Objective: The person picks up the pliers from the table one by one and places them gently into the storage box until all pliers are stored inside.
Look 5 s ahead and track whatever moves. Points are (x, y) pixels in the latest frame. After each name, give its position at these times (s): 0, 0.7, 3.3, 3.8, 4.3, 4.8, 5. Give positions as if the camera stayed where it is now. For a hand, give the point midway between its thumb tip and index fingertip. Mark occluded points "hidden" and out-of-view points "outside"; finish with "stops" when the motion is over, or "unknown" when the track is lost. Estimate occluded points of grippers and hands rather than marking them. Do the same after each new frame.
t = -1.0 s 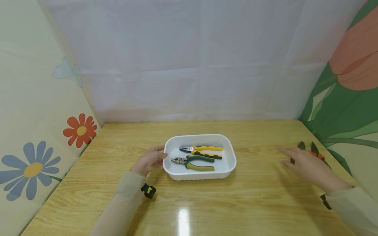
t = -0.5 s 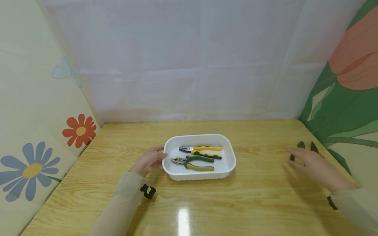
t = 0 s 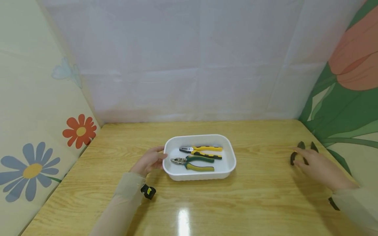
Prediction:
red and black long-nose pliers: (314, 148) (314, 148) hidden hidden hidden (306, 146) (305, 146)
right hand: (298, 156) (309, 158) unknown

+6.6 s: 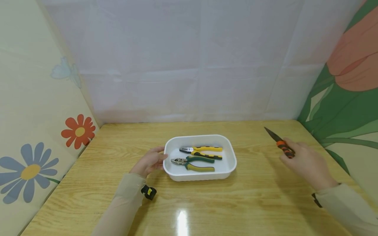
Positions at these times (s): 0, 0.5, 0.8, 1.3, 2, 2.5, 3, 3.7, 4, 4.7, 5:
red and black long-nose pliers: (281, 144) (273, 145) (266, 145) (257, 145) (247, 145) (240, 146) (233, 148) (222, 150) (219, 151) (209, 153) (207, 153)
right hand: (288, 147) (279, 147) (272, 148) (263, 148) (253, 148) (247, 149) (238, 150) (228, 153) (226, 154) (216, 155) (214, 155)

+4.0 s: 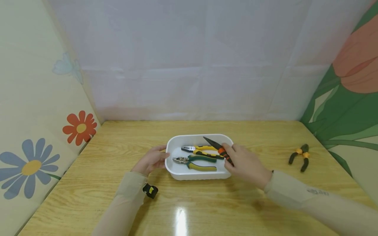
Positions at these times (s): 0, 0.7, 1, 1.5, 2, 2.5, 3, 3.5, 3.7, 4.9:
red and black long-nose pliers: (222, 151) (212, 153) (210, 153) (206, 154) (203, 155) (202, 156) (203, 157) stops
right hand: (228, 154) (219, 155) (217, 155) (212, 156) (210, 156) (208, 157) (207, 158) (215, 158) (220, 156) (239, 154)

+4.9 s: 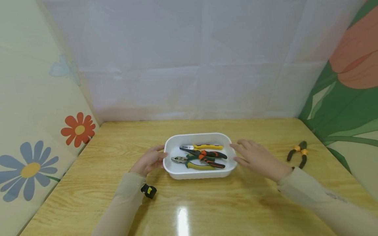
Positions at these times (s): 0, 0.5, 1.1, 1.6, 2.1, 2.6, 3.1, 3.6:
right hand: (236, 152) (245, 151) (258, 150) (268, 151) (278, 153) (284, 154) (291, 156) (294, 155)

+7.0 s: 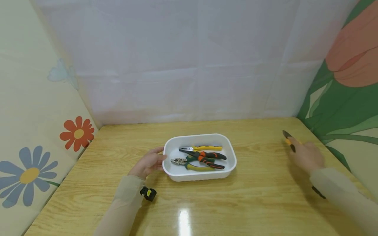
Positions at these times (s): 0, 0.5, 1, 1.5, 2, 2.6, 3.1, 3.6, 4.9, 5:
orange and black combination pliers: (291, 140) (286, 139) (280, 138) (271, 138) (262, 139) (250, 140) (241, 141) (236, 142) (220, 145) (219, 145)
right hand: (296, 145) (290, 145) (283, 145) (275, 146) (267, 147) (254, 148) (246, 150) (242, 150) (227, 154) (225, 154)

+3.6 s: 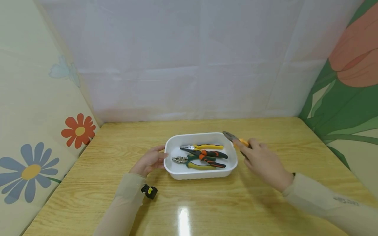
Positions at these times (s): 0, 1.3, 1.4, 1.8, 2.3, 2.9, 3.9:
orange and black combination pliers: (238, 142) (222, 144) (221, 144) (216, 145) (212, 146) (206, 146) (202, 149)
right hand: (244, 150) (228, 153) (227, 153) (222, 153) (217, 153) (212, 154) (207, 155)

